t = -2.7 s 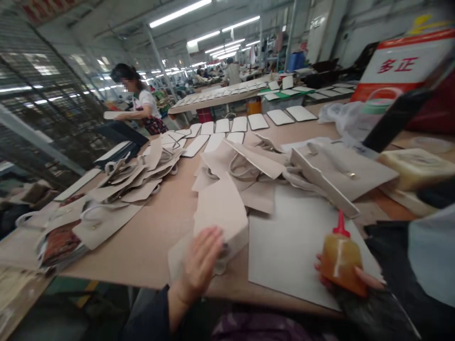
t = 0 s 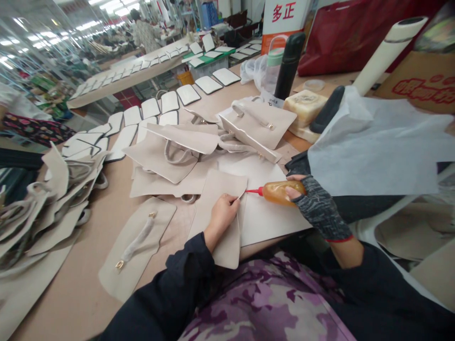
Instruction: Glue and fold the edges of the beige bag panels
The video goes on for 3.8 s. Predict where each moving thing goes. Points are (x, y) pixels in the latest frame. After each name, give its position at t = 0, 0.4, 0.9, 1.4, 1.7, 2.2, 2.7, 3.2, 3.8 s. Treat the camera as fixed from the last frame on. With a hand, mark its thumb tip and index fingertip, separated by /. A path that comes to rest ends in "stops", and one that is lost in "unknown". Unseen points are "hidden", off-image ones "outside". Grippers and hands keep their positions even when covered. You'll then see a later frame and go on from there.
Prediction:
amber glue bottle with red nozzle: (283, 193) (282, 193) (285, 210) (285, 228) (287, 235) (289, 246) (333, 202) (301, 185) (290, 190)
left hand: (238, 200)/(240, 201) (238, 201)/(240, 200) (238, 201)/(239, 199) (236, 202)/(238, 200) (236, 202)/(238, 200) (235, 202)/(238, 201) (237, 212)/(243, 208) (211, 210)/(207, 195) (201, 226)/(198, 218)
right hand: (289, 187)/(290, 178) (289, 186)/(289, 179) (291, 202)/(291, 195) (292, 218)/(289, 211) (293, 227)/(288, 218) (293, 235)/(288, 227) (342, 201)/(315, 194) (291, 194)/(295, 181) (247, 224)/(243, 213)

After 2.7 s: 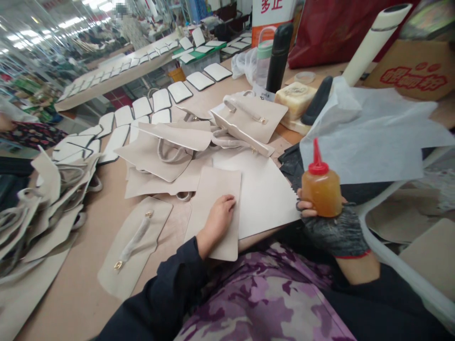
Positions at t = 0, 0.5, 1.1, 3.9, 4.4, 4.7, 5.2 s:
amber glue bottle with red nozzle: (321, 191) (291, 177) (281, 183) hidden hidden hidden (285, 205)
beige bag panel with handle: (215, 212) (215, 215) (218, 216) (191, 139) stops
beige bag panel with handle: (135, 245) (135, 245) (135, 245) (113, 267) (120, 261) (159, 241) (202, 219)
left hand: (232, 207)/(238, 203) (207, 207)/(201, 192) (195, 223)/(193, 215) (142, 259)/(138, 237) (57, 261)/(63, 240) unknown
right hand: (331, 190)/(306, 185) (282, 186)/(287, 173) (240, 217)/(237, 207) unknown

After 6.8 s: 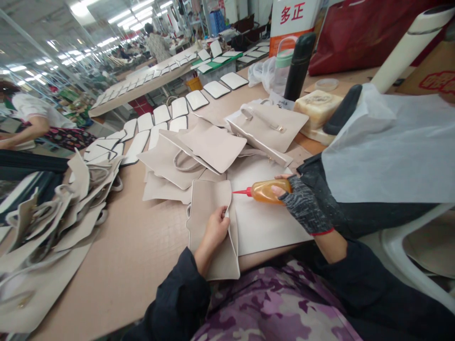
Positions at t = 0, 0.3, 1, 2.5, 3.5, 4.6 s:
amber glue bottle with red nozzle: (269, 191) (265, 194) (262, 188) (281, 235) (326, 189) (303, 194)
beige bag panel with handle: (213, 228) (212, 227) (211, 227) (213, 225) (213, 227) (212, 241)
left hand: (225, 220)/(230, 208) (225, 220)/(230, 208) (226, 219)/(229, 208) (229, 220)/(231, 207) (232, 231)/(237, 224) (191, 245)/(185, 230)
right hand: (272, 186)/(276, 179) (269, 189)/(272, 182) (266, 184)/(268, 176) (284, 226)/(281, 216) (338, 195)/(308, 192) (230, 236)/(228, 225)

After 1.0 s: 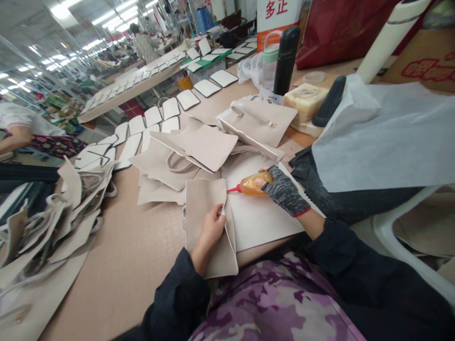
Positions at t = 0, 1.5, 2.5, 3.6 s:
amber glue bottle with red nozzle: (255, 185) (274, 230) (315, 182) (294, 188)
beige bag panel with handle: (209, 226) (211, 225) (211, 226) (210, 241)
left hand: (222, 218)/(226, 206) (225, 218)/(227, 206) (229, 229)/(234, 222) (187, 246)/(181, 231)
right hand: (259, 180)/(261, 172) (278, 220)/(275, 211) (328, 186)/(300, 185) (226, 234)/(223, 223)

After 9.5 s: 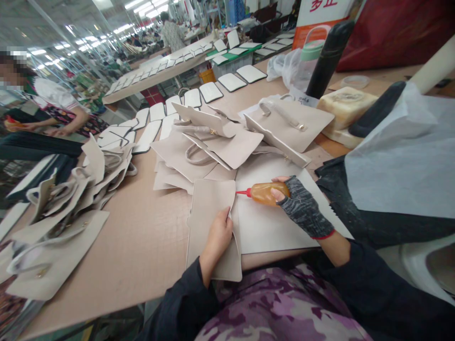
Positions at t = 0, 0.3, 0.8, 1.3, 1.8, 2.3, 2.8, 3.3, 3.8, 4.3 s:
amber glue bottle with red nozzle: (269, 194) (266, 192) (268, 198) (276, 220) (283, 240) (290, 248) (330, 193) (334, 191) (324, 196) (324, 196)
beige bag panel with handle: (213, 228) (214, 227) (214, 227) (215, 227) (215, 226) (215, 226) (214, 228) (217, 229) (218, 236) (222, 238)
left hand: (229, 219)/(232, 207) (229, 218)/(232, 208) (229, 218)/(231, 207) (230, 217)/(232, 207) (231, 218)/(232, 207) (232, 218)/(231, 208) (234, 231)/(238, 223) (236, 234)/(244, 221) (203, 222)/(197, 215) (206, 245)/(202, 223)
right hand: (274, 191)/(275, 181) (273, 189)/(272, 179) (275, 192)/(273, 185) (281, 213)/(279, 204) (289, 232)/(284, 222) (297, 234)/(291, 228) (346, 200)/(316, 191) (337, 200)/(331, 180) (311, 228)/(315, 214) (230, 227)/(228, 212)

